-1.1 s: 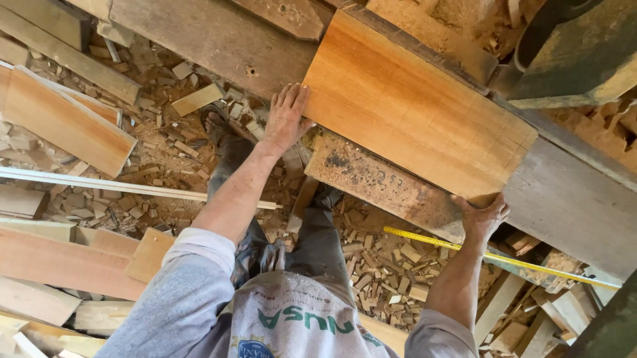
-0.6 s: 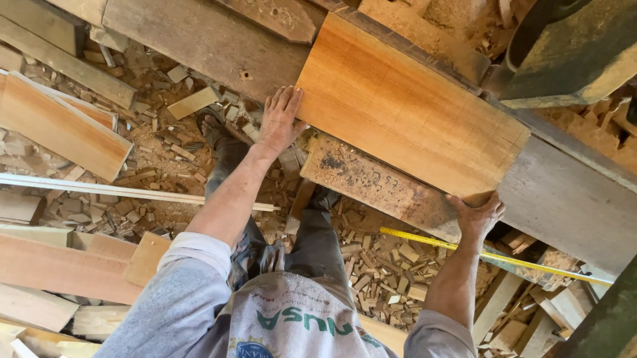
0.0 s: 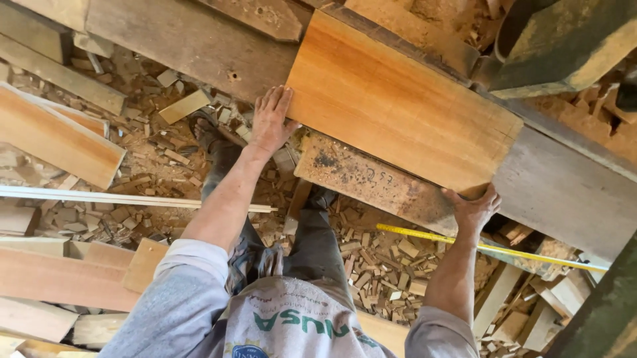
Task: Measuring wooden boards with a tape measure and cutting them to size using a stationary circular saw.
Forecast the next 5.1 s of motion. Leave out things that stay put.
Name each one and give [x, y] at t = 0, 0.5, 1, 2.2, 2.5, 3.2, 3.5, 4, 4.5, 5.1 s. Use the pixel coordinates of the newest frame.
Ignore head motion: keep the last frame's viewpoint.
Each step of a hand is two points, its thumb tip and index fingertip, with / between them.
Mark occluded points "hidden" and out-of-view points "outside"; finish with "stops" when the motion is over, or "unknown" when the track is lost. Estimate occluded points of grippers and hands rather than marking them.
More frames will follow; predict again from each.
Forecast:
wide orange-brown wooden board: [402, 105] [400, 101] [393, 104] [376, 96] [373, 97] [369, 95] [367, 95] [365, 97] [362, 98] [360, 98]
sliding circular saw with dusty guard: [562, 45] [562, 45] [562, 45] [566, 52] [560, 56] [549, 74] [547, 88] [543, 110] [531, 128] [519, 147]
left hand: [297, 126]/[290, 90] [295, 122]/[287, 87] [350, 156]/[366, 112] [354, 153]/[374, 102] [354, 153]/[374, 102] [348, 151]/[370, 106] [350, 153]/[372, 105] [356, 156]/[376, 104] stops
right hand: [440, 194]/[489, 184] [438, 193]/[486, 183] [496, 169]/[536, 168] [634, 126]/outside [626, 140]/[627, 139] [607, 156]/[601, 169] [599, 172]/[592, 180] [590, 199]/[585, 197] [575, 220]/[568, 221] [558, 248]/[553, 246]

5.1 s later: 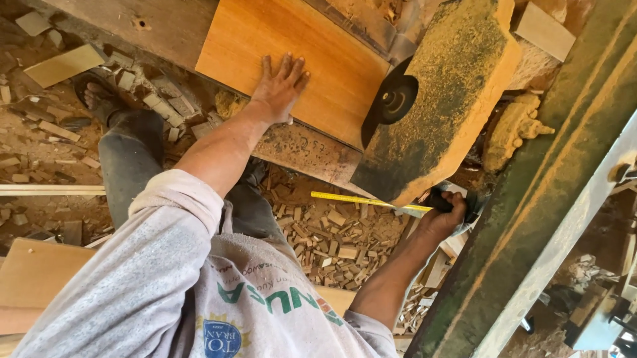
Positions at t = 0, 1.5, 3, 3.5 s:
wide orange-brown wooden board: [294, 66] [304, 61] [93, 152] [41, 287]
sliding circular saw with dusty guard: [438, 111] [460, 67] hidden hidden
left hand: [291, 126]/[311, 73] [250, 76]/[209, 34] [48, 178]/[89, 175] [31, 196]/[43, 192]
right hand: [459, 199]/[455, 199] [485, 145]/[490, 146] [185, 226]/[181, 196] outside

